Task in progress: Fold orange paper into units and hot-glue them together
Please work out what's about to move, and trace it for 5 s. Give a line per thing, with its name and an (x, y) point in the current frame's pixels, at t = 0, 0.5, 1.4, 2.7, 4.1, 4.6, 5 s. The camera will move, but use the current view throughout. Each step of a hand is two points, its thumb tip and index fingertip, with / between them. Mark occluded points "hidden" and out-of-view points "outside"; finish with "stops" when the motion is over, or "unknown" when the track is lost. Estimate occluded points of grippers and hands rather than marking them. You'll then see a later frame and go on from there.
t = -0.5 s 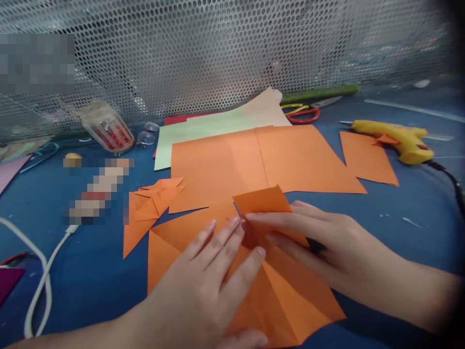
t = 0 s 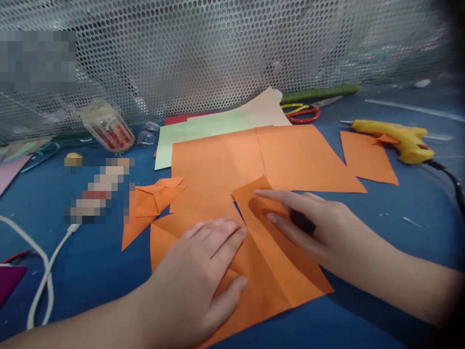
large creased orange paper sheet: (218, 271) (217, 271) (208, 242) (201, 228) (229, 268) (222, 258) (255, 265)
orange paper strip: (280, 238) (284, 242) (267, 216) (265, 207) (359, 157) stops
left hand: (238, 268)/(248, 233) (245, 282)/(257, 250) (244, 277)/(249, 233) (236, 269)/(263, 252) outside/(263, 249) (267, 316)/(258, 305) (222, 284)/(260, 249)
right hand: (271, 209)/(250, 200) (280, 214)/(253, 206) (274, 218)/(251, 211) (275, 230)/(260, 220) (289, 186)/(280, 156) (282, 318)/(272, 314) unknown

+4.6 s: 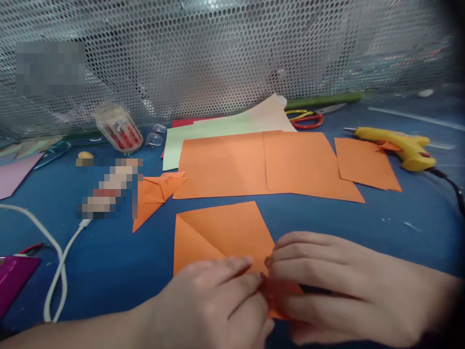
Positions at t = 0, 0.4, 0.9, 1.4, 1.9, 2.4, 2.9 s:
large creased orange paper sheet: (229, 254) (262, 259) (258, 250) (254, 249) stops
left hand: (273, 307)/(263, 299) (231, 277)/(266, 245) (268, 296)/(286, 246) (245, 304)/(266, 271) (247, 304)/(266, 271) (247, 306)/(265, 273) (245, 301)/(265, 271)

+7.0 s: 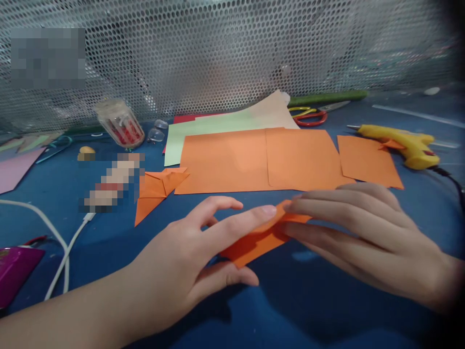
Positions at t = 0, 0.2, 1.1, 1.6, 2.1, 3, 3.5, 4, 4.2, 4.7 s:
large creased orange paper sheet: (262, 236) (265, 224) (258, 218) (258, 222) (258, 221) (259, 220) (255, 219) (254, 219) (260, 217) (283, 237)
left hand: (248, 256)/(272, 211) (230, 232)/(243, 196) (218, 231)/(248, 227) (224, 248)/(228, 268) unknown

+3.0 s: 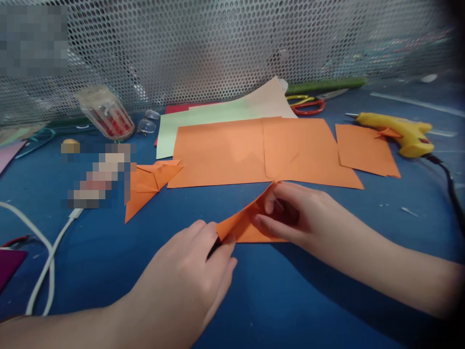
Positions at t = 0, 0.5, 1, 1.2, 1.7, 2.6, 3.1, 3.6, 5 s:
large creased orange paper sheet: (254, 213) (251, 212) (249, 212) (255, 210) (280, 230) (274, 271) (253, 278) (253, 280) (252, 283)
left hand: (229, 249)/(229, 254) (214, 249)/(231, 243) (210, 263)/(228, 245) (214, 265)/(227, 247) (237, 246)/(235, 238) (210, 227)/(226, 220) (216, 231)/(231, 210) (220, 235)/(231, 215) (229, 235)/(239, 238)
right hand: (258, 214)/(275, 222) (260, 238)/(237, 244) (271, 228)/(251, 250) (290, 221)/(308, 251) (271, 192)/(267, 182) (269, 215)/(273, 225) (268, 215)/(303, 232) (274, 225)/(250, 227) (264, 257)/(238, 239)

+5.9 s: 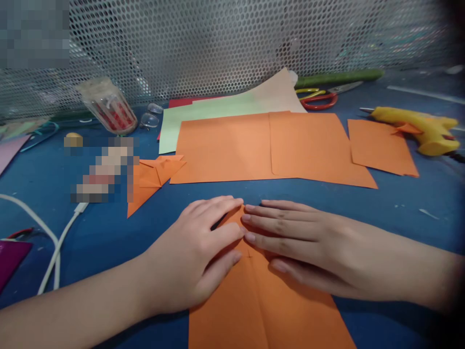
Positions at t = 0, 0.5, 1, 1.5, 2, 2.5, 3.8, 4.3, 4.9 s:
left hand: (234, 244)/(240, 243) (236, 249)/(236, 243) (250, 288)/(244, 236) (255, 297)/(242, 230) (253, 287)/(243, 229) (258, 295)/(238, 243) (252, 294)/(228, 253) (257, 296)/(244, 213) (272, 291)/(246, 208)
right hand: (272, 255)/(241, 239) (295, 276)/(242, 247) (291, 241)/(263, 234) (264, 249)/(246, 212) (276, 204)/(261, 202) (286, 221)/(255, 225) (287, 219)/(251, 218) (290, 224)/(253, 216) (289, 227)/(253, 220)

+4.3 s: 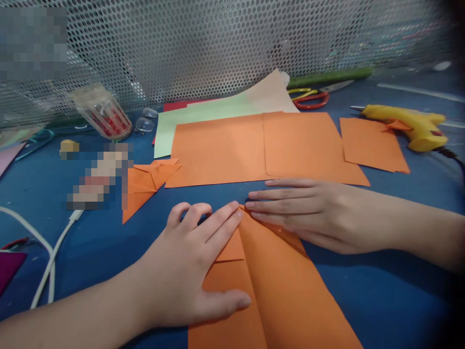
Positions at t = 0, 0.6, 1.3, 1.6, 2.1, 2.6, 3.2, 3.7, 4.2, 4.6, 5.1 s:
left hand: (254, 299)/(239, 215) (267, 294)/(242, 210) (262, 294)/(243, 212) (259, 295)/(244, 221) (251, 291)/(243, 222) (250, 288)/(244, 218) (250, 286)/(246, 214) (250, 288)/(247, 215) stops
right hand: (284, 225)/(248, 218) (283, 228)/(248, 222) (283, 232)/(246, 226) (287, 231)/(249, 223) (297, 237)/(288, 249) (263, 217)/(261, 210) (263, 218)/(239, 212) (268, 214)/(239, 212) (291, 216)/(290, 232) (272, 216)/(282, 221) (269, 249)/(250, 250)

